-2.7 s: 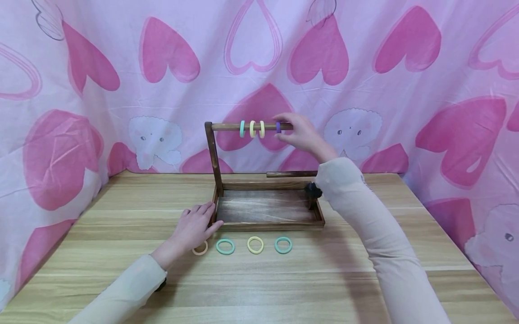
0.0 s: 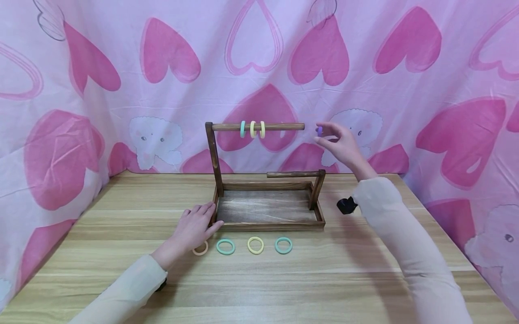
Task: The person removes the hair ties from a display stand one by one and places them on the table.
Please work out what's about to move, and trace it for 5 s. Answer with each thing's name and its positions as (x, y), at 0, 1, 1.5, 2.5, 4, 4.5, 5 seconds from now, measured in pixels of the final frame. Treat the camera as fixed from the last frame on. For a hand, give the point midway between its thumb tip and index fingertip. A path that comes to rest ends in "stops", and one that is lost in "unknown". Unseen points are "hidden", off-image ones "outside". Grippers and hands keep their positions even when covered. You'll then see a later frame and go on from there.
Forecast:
purple hair tie: (319, 131) (329, 150) (331, 162) (331, 191) (316, 232) (312, 240) (309, 243)
right hand: (318, 130) (330, 150) (332, 160) (329, 191) (312, 235) (309, 243) (305, 248)

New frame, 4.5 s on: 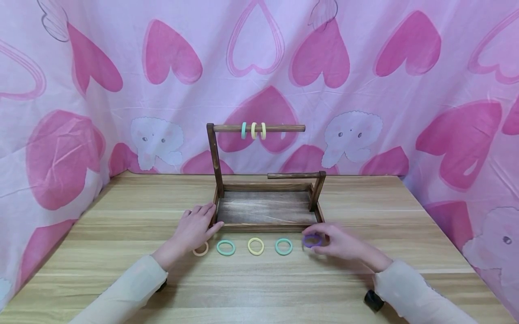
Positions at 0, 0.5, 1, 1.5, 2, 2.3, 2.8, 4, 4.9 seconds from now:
right hand: (309, 245) (306, 249) (307, 246) (315, 219) (325, 187) (326, 172) (325, 148) (288, 120) (264, 126)

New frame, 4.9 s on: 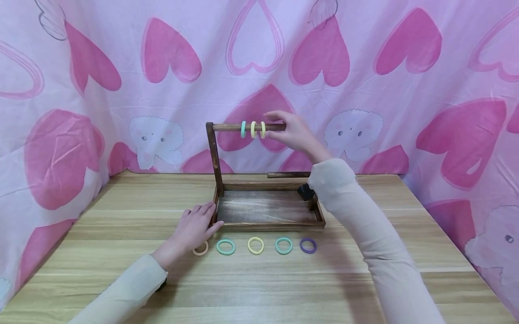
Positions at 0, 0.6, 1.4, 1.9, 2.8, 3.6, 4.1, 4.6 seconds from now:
pale yellow hair tie: (263, 130) (263, 129) (273, 129) (282, 127) (299, 127) (315, 131) (326, 145) (334, 158)
right hand: (263, 125) (259, 128) (268, 129) (277, 127) (294, 124) (311, 129) (322, 143) (333, 157)

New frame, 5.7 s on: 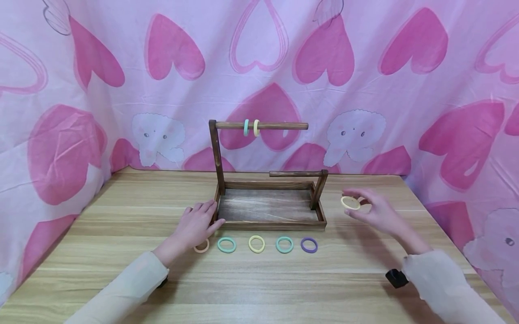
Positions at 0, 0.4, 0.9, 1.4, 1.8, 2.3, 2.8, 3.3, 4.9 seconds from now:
pale yellow hair tie: (350, 202) (345, 220) (339, 235) (337, 241) stops
right hand: (347, 203) (342, 222) (337, 237) (333, 246) (333, 243) (344, 204) (348, 169) (342, 144) (280, 112)

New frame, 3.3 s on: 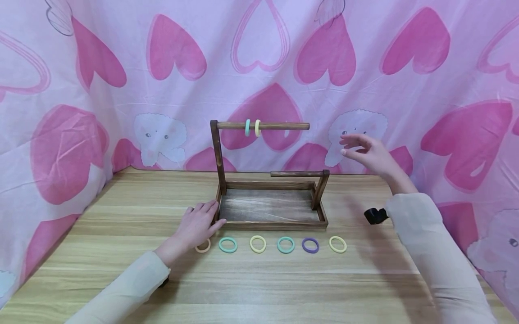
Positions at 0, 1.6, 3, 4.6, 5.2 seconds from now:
pale yellow hair tie: (257, 128) (257, 128) (258, 127) (292, 125) (308, 126)
right hand: (343, 143) (281, 112) (253, 126) (288, 124) (305, 124)

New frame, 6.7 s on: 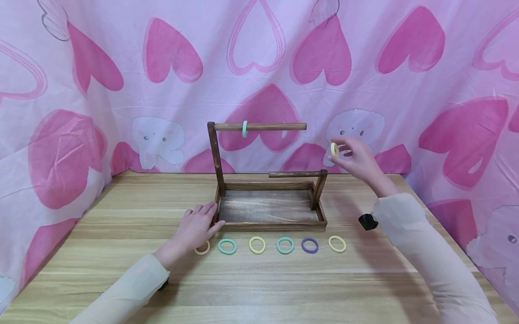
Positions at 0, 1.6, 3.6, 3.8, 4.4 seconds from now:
pale yellow hair tie: (334, 149) (353, 189) (359, 239) stops
right hand: (332, 149) (351, 189) (358, 240) (357, 241) (357, 219)

